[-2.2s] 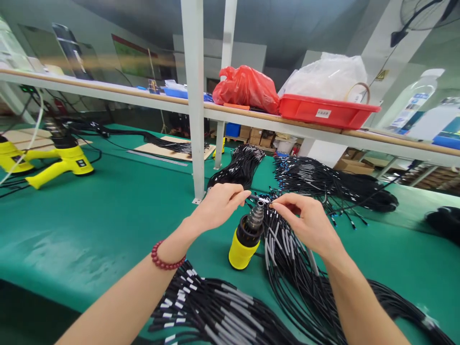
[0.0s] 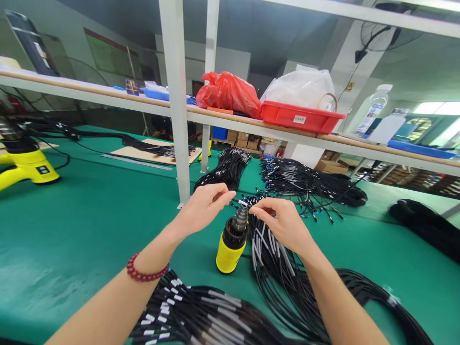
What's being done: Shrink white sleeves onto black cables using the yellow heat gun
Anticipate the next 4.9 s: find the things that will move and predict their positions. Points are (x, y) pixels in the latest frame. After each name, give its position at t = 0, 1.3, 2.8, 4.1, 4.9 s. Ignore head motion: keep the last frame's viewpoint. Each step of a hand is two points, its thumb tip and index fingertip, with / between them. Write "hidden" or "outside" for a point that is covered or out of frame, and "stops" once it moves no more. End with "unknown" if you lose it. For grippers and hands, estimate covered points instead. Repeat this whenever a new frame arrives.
black cable with white sleeve: (244, 203) (264, 193) hidden hidden hidden
black cable with white sleeve: hidden hidden (243, 222) (245, 202) (245, 202)
left hand: (237, 192)/(226, 207) (222, 196)/(217, 211) (236, 218)/(224, 224) (236, 199)/(229, 203) (237, 197)/(229, 208)
right hand: (253, 208)/(252, 218) (270, 197)/(266, 209) (250, 227)/(242, 229) (254, 204)/(261, 210) (255, 204)/(256, 211)

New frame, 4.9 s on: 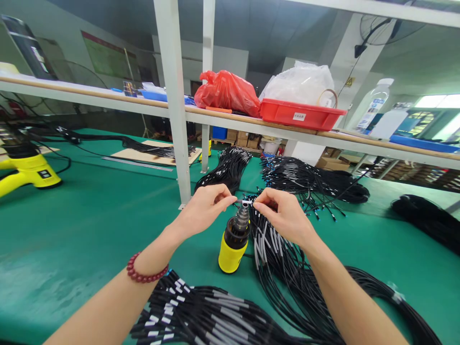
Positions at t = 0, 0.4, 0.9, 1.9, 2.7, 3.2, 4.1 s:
right hand: (256, 204)/(257, 211) (256, 202)/(255, 214) (255, 205)/(254, 211) (253, 206)/(254, 220) (256, 208)/(252, 219) (254, 207)/(255, 215) (255, 206)/(254, 221)

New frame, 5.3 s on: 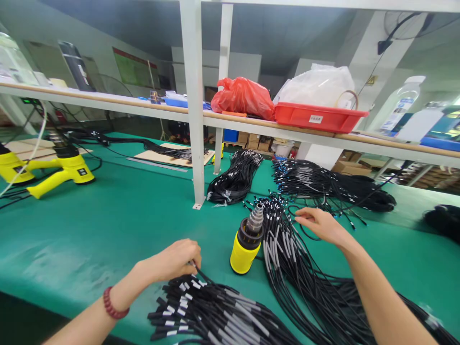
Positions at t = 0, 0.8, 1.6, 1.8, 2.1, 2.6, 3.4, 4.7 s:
black cable with white sleeve: (201, 273) (262, 215) (263, 201) (262, 201) (262, 201) stops
left hand: (199, 270)/(199, 272) (263, 220)/(256, 222) (253, 193)/(244, 208) (254, 194)/(243, 207) (253, 196)/(245, 207) (253, 198)/(248, 203) (253, 195)/(245, 205) (252, 191)/(241, 212)
right hand: (296, 217)/(293, 216) (270, 216)/(271, 227) (271, 200)/(281, 209) (271, 201)/(280, 209) (270, 202)/(279, 209) (271, 203)/(273, 213) (271, 203)/(268, 214) (272, 205)/(270, 218)

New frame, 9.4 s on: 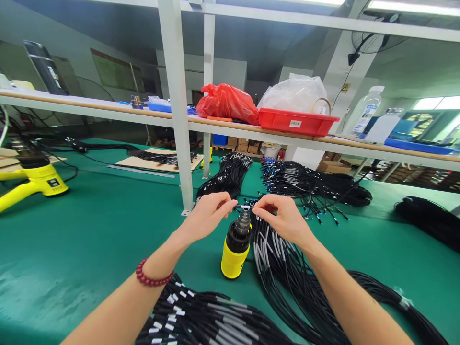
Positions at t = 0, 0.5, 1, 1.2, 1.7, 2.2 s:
right hand: (254, 208)/(254, 215) (253, 205)/(256, 220) (253, 207)/(258, 219) (254, 206)/(259, 223) (256, 203)/(259, 218) (256, 203)/(263, 222)

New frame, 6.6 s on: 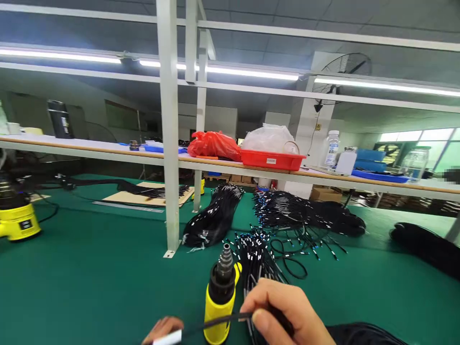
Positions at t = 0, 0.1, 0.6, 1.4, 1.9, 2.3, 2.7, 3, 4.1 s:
black cable with white sleeve: (205, 325) (188, 318) (185, 306) (211, 263) (222, 249) (227, 247) (230, 244) stops
right hand: (253, 312)/(242, 316) (236, 316)/(231, 323) (221, 296)/(217, 307) (227, 263)/(223, 276) (235, 248)/(234, 261) (238, 245)/(239, 256) (241, 242)/(243, 252) stops

